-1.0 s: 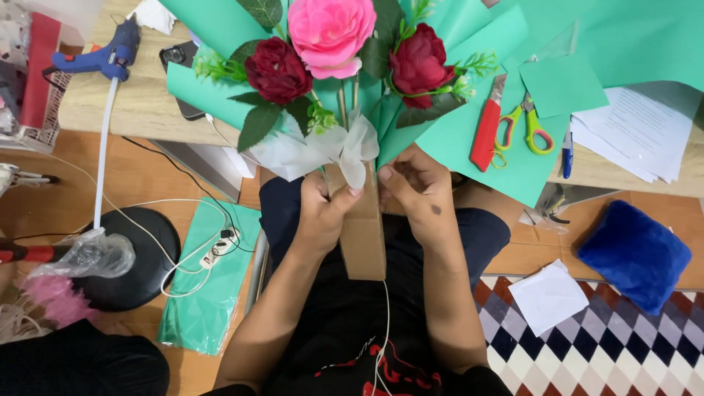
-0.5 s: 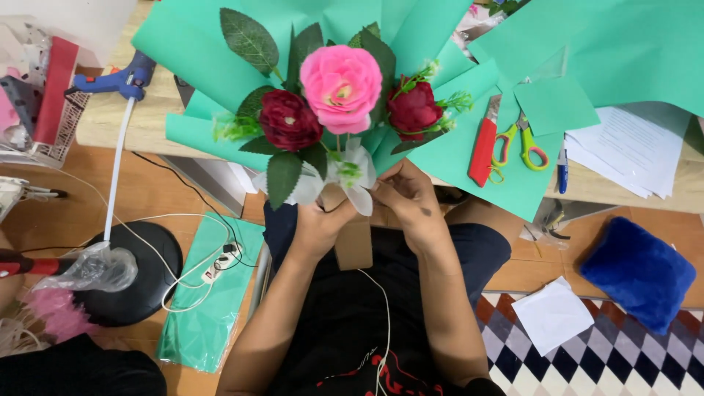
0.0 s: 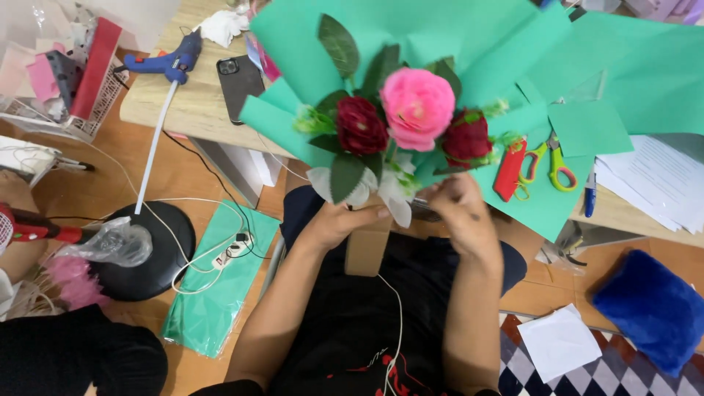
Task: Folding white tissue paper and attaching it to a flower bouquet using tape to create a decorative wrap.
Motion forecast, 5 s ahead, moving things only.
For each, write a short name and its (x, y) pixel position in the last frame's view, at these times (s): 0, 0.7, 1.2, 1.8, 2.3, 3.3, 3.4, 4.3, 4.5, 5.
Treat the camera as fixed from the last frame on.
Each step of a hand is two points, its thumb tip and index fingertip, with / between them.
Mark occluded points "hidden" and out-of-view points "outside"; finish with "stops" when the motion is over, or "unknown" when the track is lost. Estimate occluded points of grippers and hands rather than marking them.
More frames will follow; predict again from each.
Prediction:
rose bouquet with green paper wrap and cardboard handle: (401, 116) (404, 144) (318, 90) (248, 94) (446, 91) (461, 130) (457, 132) (424, 139) stops
left hand: (383, 216)/(388, 192) (373, 233)/(378, 213) (337, 182)/(336, 166) (303, 171)/(295, 162) (423, 209)/(409, 160) (362, 68)/(345, 88) (358, 68)/(342, 88) (337, 84)/(349, 58) (336, 70)/(337, 61) (336, 92)/(318, 79)
right hand: (431, 200)/(430, 186) (483, 131)/(493, 137) (631, 71)/(627, 64) (483, 142)/(478, 134) (400, 210)/(410, 191) (405, 243)/(413, 211) (402, 242)/(413, 208) (391, 249)/(400, 215) stops

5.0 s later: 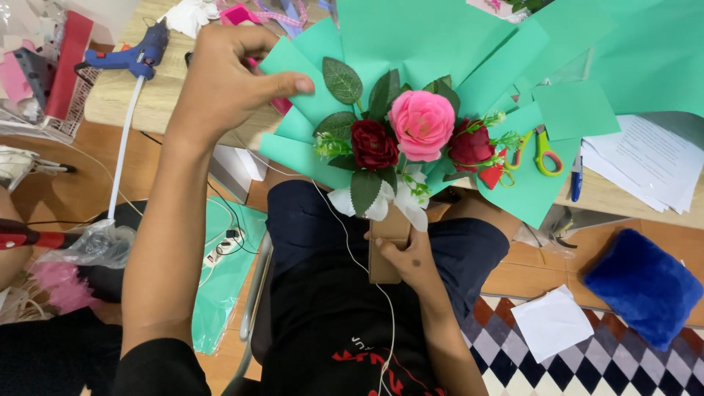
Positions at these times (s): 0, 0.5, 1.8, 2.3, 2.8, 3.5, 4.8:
rose bouquet with green paper wrap and cardboard handle: (409, 130) (407, 128) (351, 142) (377, 130) (489, 91) (445, 83) (462, 94)
left hand: (310, 86)/(290, 73) (310, 116)/(301, 105) (429, 75)/(459, 30) unknown
right hand: (380, 244)/(388, 208) (380, 245)/(385, 211) (366, 251)/(371, 204) (371, 248)/(385, 199) (427, 214)/(434, 183) (397, 213)/(407, 176) (423, 173)/(446, 166)

